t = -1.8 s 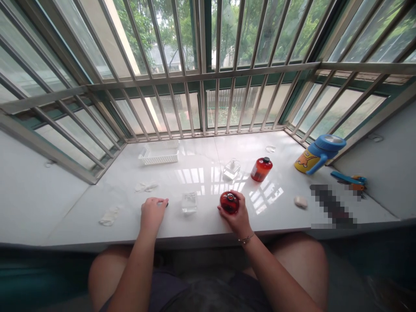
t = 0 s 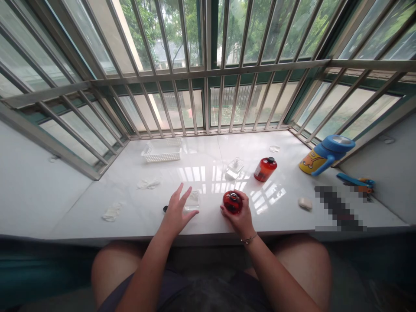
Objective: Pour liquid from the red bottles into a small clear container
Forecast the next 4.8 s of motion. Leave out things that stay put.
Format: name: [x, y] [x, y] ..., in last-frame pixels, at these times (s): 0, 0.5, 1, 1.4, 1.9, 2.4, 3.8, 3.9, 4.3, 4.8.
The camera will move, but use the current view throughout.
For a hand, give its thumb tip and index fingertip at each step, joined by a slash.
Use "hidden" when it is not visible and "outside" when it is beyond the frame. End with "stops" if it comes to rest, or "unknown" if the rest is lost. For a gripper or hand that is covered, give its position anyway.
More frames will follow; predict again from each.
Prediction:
red bottle: [232, 203] [232, 202] [229, 201] [229, 201] [229, 201] [229, 201] [209, 218] [211, 218] stops
small clear square container: [192, 201] [192, 200] [201, 207] [206, 212] [232, 230] [238, 231] [236, 222] stops
left hand: [196, 209]/[192, 189] [197, 206]/[188, 191] [208, 219]/[196, 198] [212, 227]/[200, 201] [244, 259]/[229, 214] [238, 260]/[236, 211] [212, 232]/[210, 207] [212, 232]/[211, 208] stops
right hand: [223, 206]/[235, 191] [223, 207]/[234, 191] [222, 211]/[233, 192] [242, 215]/[244, 204] [239, 253]/[242, 215] [234, 249]/[243, 217] [232, 234]/[239, 212] [232, 235]/[238, 212] [234, 236]/[236, 211] [235, 236]/[233, 209]

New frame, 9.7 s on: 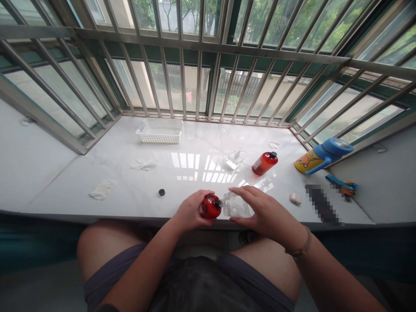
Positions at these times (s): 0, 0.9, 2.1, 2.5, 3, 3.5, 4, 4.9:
right hand: [234, 216]/[228, 191] [235, 215]/[227, 191] [236, 214]/[227, 191] [237, 212]/[227, 191] [238, 211]/[227, 191] [241, 210]/[227, 191] [243, 207]/[227, 191] [244, 203]/[226, 191]

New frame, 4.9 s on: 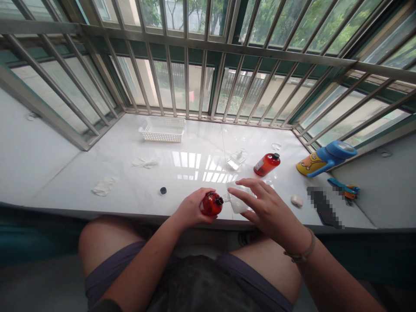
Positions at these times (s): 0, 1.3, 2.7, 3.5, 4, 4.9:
small clear square container: [238, 200] [236, 196] [233, 190] [231, 188] [229, 184] [223, 182]
right hand: [246, 204]/[229, 191] [247, 199]/[227, 191] [246, 198]/[225, 193] [246, 197]/[224, 193] [243, 195]/[222, 191] [239, 194]/[217, 191]

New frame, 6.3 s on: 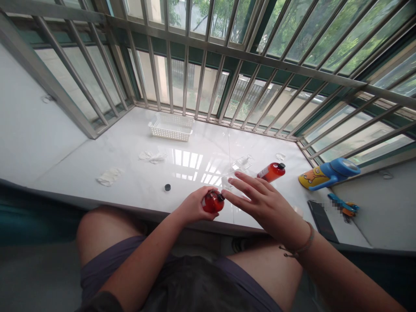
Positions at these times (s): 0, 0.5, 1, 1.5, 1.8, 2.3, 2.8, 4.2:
red bottle: hidden [212, 201] [209, 200] [208, 193] stops
small clear square container: [229, 185] [229, 186] [235, 196] [232, 201] [230, 200] [234, 200] hidden hidden
small black bottle cap: [167, 187] [167, 187] [167, 187] [167, 187] [168, 187] [186, 187] [221, 197] [209, 187]
right hand: [245, 198]/[224, 195] [246, 197]/[223, 193] [232, 204]/[243, 188] [230, 206]/[242, 192] [228, 207]/[242, 192] [238, 211]/[238, 202] [222, 205]/[224, 194] [219, 199]/[224, 187]

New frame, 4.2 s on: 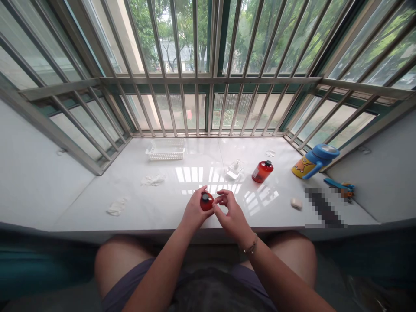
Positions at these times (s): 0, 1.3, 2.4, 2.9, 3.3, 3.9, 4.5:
red bottle: [206, 203] [208, 194] [209, 190] stops
small black bottle cap: [205, 198] [208, 188] [209, 182] stops
small translucent white cap: hidden hidden [161, 179] [200, 191] [229, 197] [232, 206] [232, 207]
left hand: [214, 208]/[207, 187] [219, 197]/[210, 182] [161, 183]/[163, 179] [204, 196]/[201, 187] [232, 201]/[228, 193] [238, 218]/[232, 196] [238, 216]/[231, 196]
right hand: [214, 206]/[217, 194] [227, 210]/[230, 197] [229, 214]/[235, 199] [227, 215]/[234, 199] [227, 216]/[233, 200] [230, 217]/[233, 200] [243, 216]/[243, 199]

